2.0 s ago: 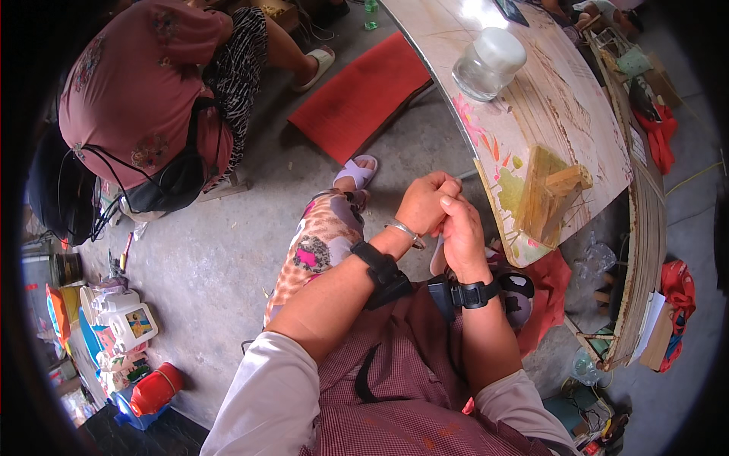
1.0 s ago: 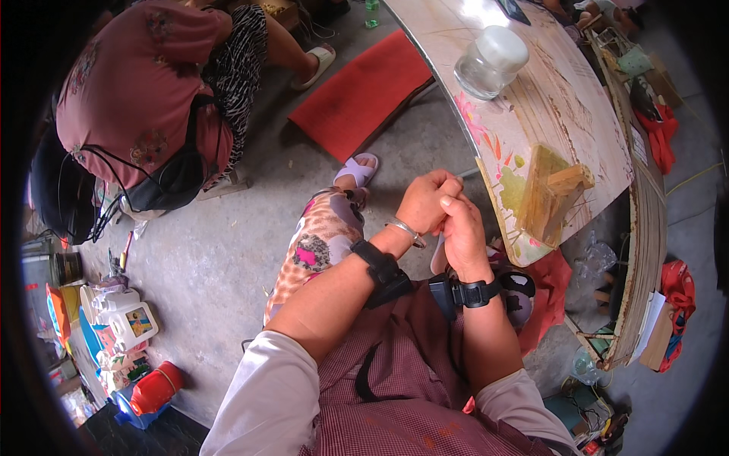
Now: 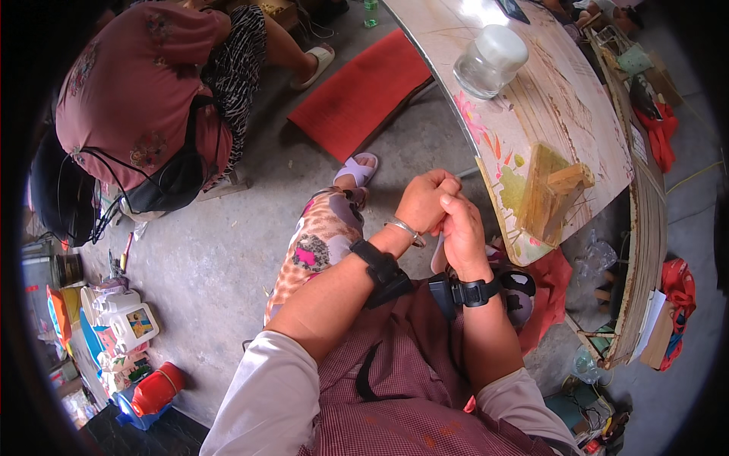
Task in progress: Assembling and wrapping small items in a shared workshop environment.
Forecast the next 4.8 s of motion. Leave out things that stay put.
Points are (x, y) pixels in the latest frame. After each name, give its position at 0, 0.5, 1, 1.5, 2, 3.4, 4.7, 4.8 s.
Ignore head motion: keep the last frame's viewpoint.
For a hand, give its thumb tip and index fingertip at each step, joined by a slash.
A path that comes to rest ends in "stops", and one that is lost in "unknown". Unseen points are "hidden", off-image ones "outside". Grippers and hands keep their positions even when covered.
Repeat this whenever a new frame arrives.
right hand: (450, 193)/(435, 196) (450, 192)/(437, 196) (446, 195)/(436, 198) (448, 196)/(437, 197) (448, 197)/(438, 198) (447, 196)/(436, 192) (417, 190)/(405, 201) (416, 190)/(404, 201)

